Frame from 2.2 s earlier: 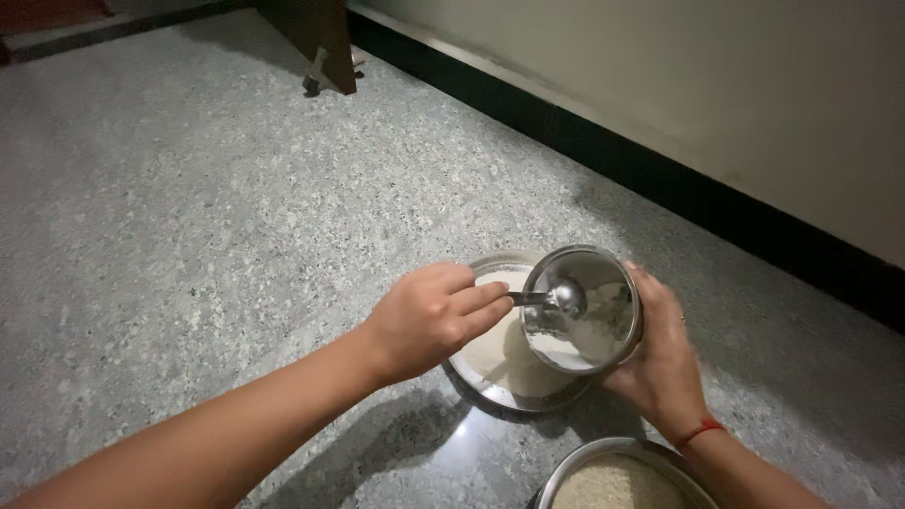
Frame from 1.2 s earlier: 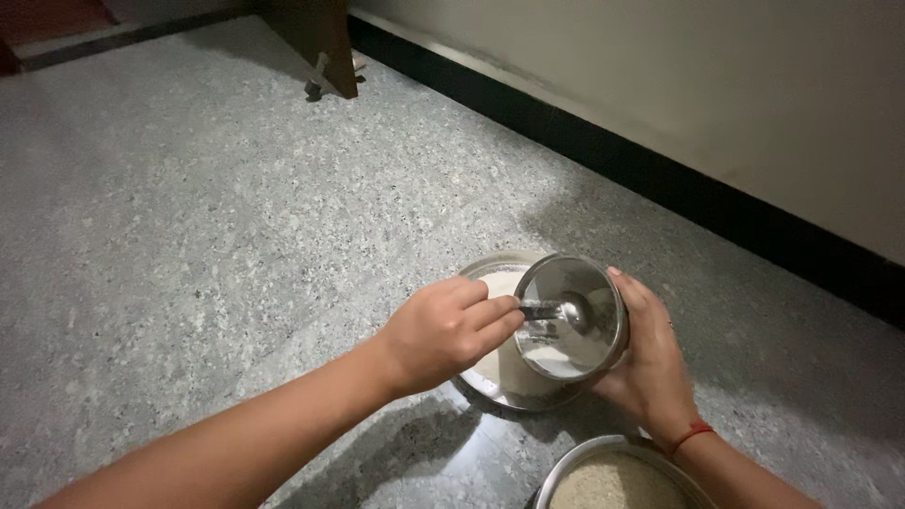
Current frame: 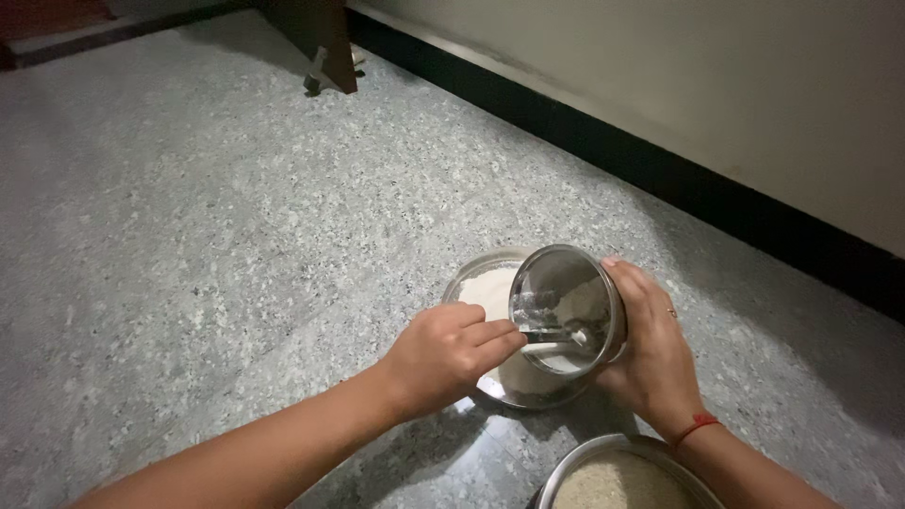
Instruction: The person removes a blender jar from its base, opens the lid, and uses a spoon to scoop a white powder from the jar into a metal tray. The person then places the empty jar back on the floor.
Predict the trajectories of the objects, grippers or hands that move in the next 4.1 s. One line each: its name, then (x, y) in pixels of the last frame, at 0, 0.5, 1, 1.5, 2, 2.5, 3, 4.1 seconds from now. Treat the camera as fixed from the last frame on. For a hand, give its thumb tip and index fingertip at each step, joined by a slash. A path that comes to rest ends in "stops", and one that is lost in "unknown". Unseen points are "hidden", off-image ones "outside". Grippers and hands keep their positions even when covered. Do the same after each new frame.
steel blender jar with yellow base: (570, 311) (565, 313) (568, 313) (570, 317) (578, 311) (584, 307) (589, 300) (579, 317)
metal spoon: (550, 336) (537, 325) (547, 322) (545, 320) (534, 321) (517, 321) (508, 317) (537, 300)
left hand: (497, 351)/(515, 339) (490, 341)/(513, 329) (508, 342)/(529, 328) (501, 338)/(526, 322) (487, 329)/(509, 318) (472, 331)/(495, 319) (461, 323)/(483, 315) (490, 323)/(510, 309)
right hand: (565, 366)/(603, 265) (566, 370)/(595, 266) (572, 376)/(591, 267) (574, 360)/(585, 269) (582, 359)/(585, 266) (591, 346)/(593, 260) (591, 351)/(602, 258) (583, 382)/(604, 266)

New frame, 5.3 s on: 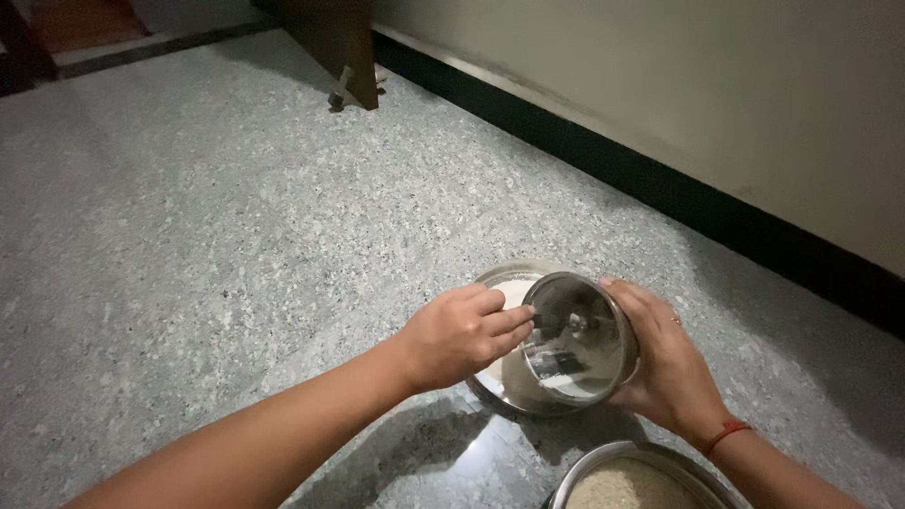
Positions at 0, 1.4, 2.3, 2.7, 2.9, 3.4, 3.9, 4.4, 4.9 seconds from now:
steel blender jar with yellow base: (581, 338) (583, 325) (596, 319) (606, 318) (609, 318) (615, 321) (613, 317) (613, 316) (604, 315)
metal spoon: (549, 317) (549, 322) (533, 323) (523, 322) (513, 323) (540, 309) (551, 309) (557, 317) (557, 309)
left hand: (503, 339)/(526, 328) (505, 339)/(529, 322) (487, 330)/(507, 319) (478, 328)/(499, 318) (467, 331)/(489, 320) (497, 320)/(521, 311) (510, 322)/(532, 311) (513, 329)/(536, 314) (524, 325)/(548, 312)
right hand: (588, 407)/(598, 281) (588, 389)/(594, 273) (601, 379)/(603, 267) (607, 374)/(609, 272) (613, 362)/(611, 272) (608, 374)/(596, 278) (607, 364)/(588, 280) (602, 360)/(588, 278) (599, 361)/(577, 281)

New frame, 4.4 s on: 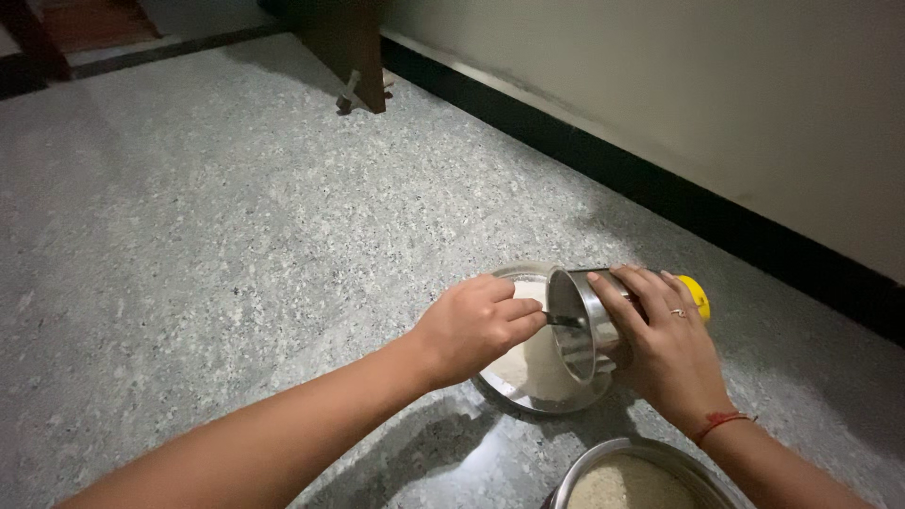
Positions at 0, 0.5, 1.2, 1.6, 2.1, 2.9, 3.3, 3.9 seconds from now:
steel blender jar with yellow base: (614, 320) (604, 319) (600, 318) (598, 318) (609, 319) (608, 320) (592, 319) (591, 318)
metal spoon: (559, 320) (559, 311) (557, 321) (558, 321) (540, 323) (537, 312) (567, 319) (559, 325)
left hand: (516, 331)/(538, 316) (526, 327)/(550, 314) (518, 333)/(539, 323) (518, 336)/(540, 322) (500, 331)/(521, 320) (497, 318)/(515, 310) (529, 329)/(550, 318) (516, 334)/(539, 326)
right hand: (602, 363)/(589, 282) (599, 364)/(578, 284) (597, 373)/(590, 279) (598, 379)/(603, 277) (609, 363)/(613, 275) (613, 360)/(619, 277) (597, 379)/(617, 277) (601, 381)/(619, 273)

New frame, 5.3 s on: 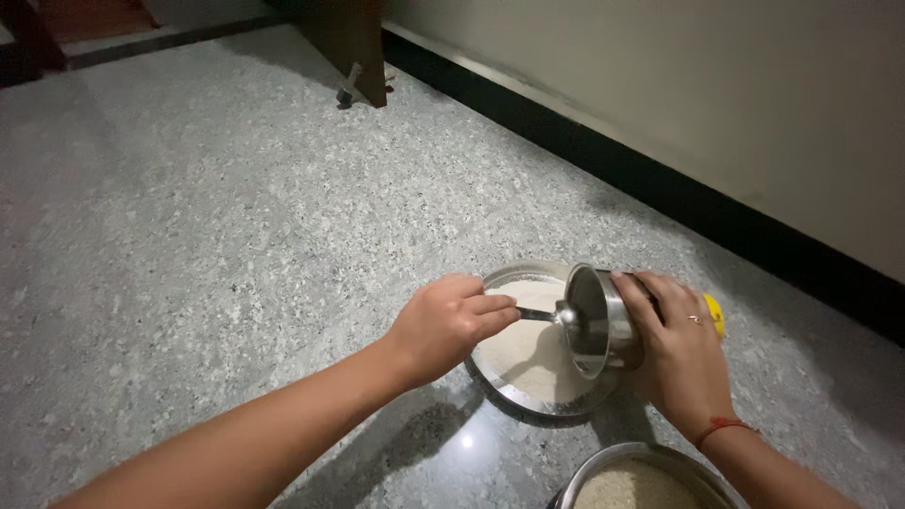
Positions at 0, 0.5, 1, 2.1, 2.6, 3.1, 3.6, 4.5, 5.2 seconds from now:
steel blender jar with yellow base: (625, 320) (618, 316) (618, 312) (625, 309) (626, 313) (634, 315) (616, 319) (606, 327) (594, 326)
metal spoon: (534, 314) (553, 302) hidden (561, 318) (549, 324) (528, 331) (533, 318) (571, 329) (567, 328)
left hand: (494, 319)/(514, 313) (522, 317)/(543, 304) (526, 318)/(546, 307) (522, 330)/(542, 320) (506, 337)/(527, 326) (485, 340)/(505, 331) (485, 327)/(508, 318) (526, 335)/(548, 325) (523, 341)/(547, 329)
right hand: (620, 361)/(613, 277) (613, 358)/(579, 286) (605, 360)/(564, 285) (611, 361)/(581, 280) (619, 361)/(594, 283) (615, 362)/(608, 281) (621, 361)/(641, 275) (605, 388)/(644, 284) (600, 376)/(620, 280)

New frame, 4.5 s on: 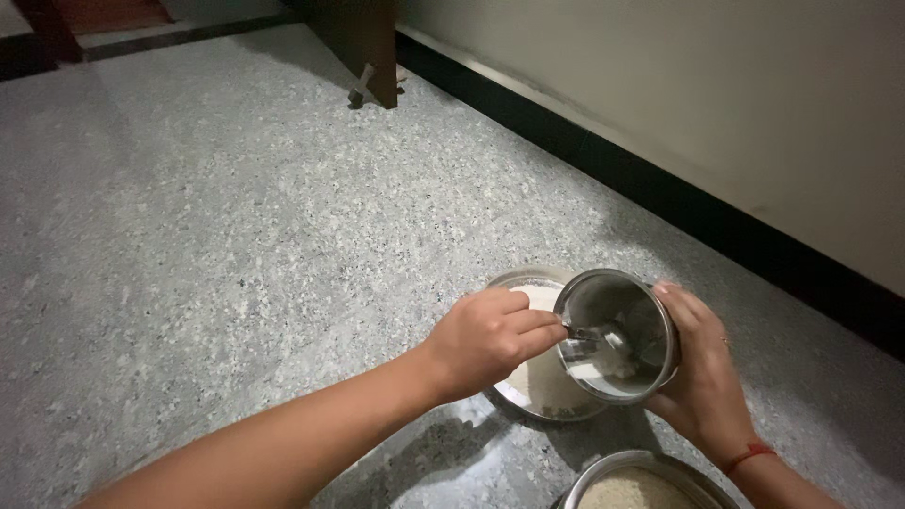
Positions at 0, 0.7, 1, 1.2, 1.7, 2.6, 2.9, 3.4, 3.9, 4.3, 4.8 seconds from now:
steel blender jar with yellow base: (617, 335) (604, 333) (603, 328) (608, 323) (621, 319) (631, 313) (628, 317) (624, 317) (623, 311) (623, 306) (607, 299)
metal spoon: (583, 335) (579, 334) (573, 330) (570, 330) (555, 332) (524, 337) (549, 323) (552, 313) (550, 326) (536, 334) (537, 318)
left hand: (538, 340)/(560, 331) (534, 346)/(559, 335) (528, 344)/(553, 332) (525, 341)/(549, 330) (510, 341)/(533, 329) (481, 343)/(501, 337) (505, 336)/(525, 326) (526, 327)/(548, 315) (514, 339)/(534, 329) (492, 346)/(514, 334) (504, 329)/(530, 318)
right hand: (613, 396)/(656, 293) (609, 383)/(632, 288) (606, 383)/(622, 284) (611, 381)/(622, 283) (623, 349)/(609, 278) (614, 359)/(601, 281) (608, 376)/(578, 291) (621, 362)/(560, 295) (616, 349)/(560, 291) (619, 344)/(556, 292) (621, 333)/(542, 294)

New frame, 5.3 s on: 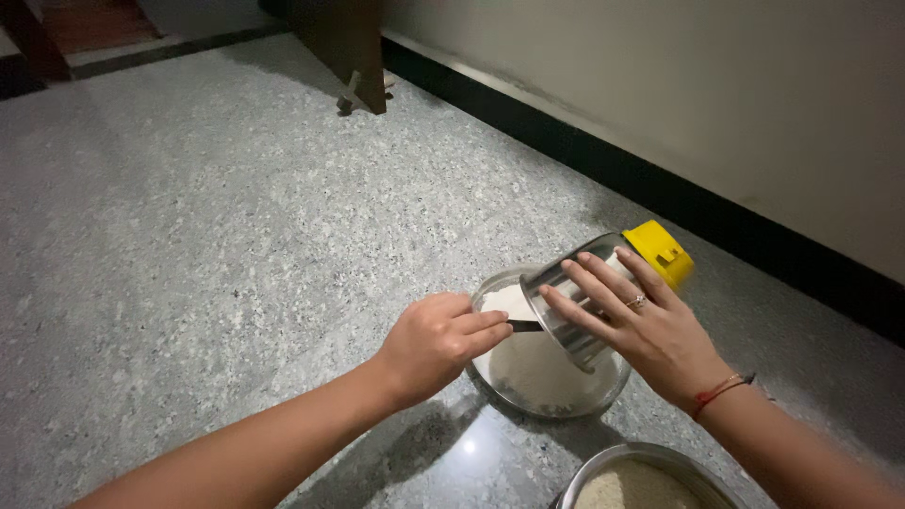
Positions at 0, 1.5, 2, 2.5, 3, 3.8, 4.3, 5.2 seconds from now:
steel blender jar with yellow base: (604, 293) (641, 301) (663, 311) (723, 351) (736, 388) (727, 393) (738, 402) (827, 460)
metal spoon: (523, 325) (522, 331) (518, 329) (514, 348) (507, 346) (495, 363) (491, 369) (471, 426)
left hand: (485, 337)/(504, 328) (466, 334)/(486, 330) (470, 331)/(479, 319) (463, 361)/(485, 344) (466, 368)/(482, 349) (448, 393)/(463, 363) (449, 411)/(460, 362) (671, 494)/(655, 364)
right hand: (619, 332)/(536, 297) (637, 339)/(632, 255) (633, 374)/(732, 274) (644, 403)/(804, 341) (650, 444)/(795, 382) (650, 454)/(769, 385) (663, 471)/(785, 392) outside/(880, 447)

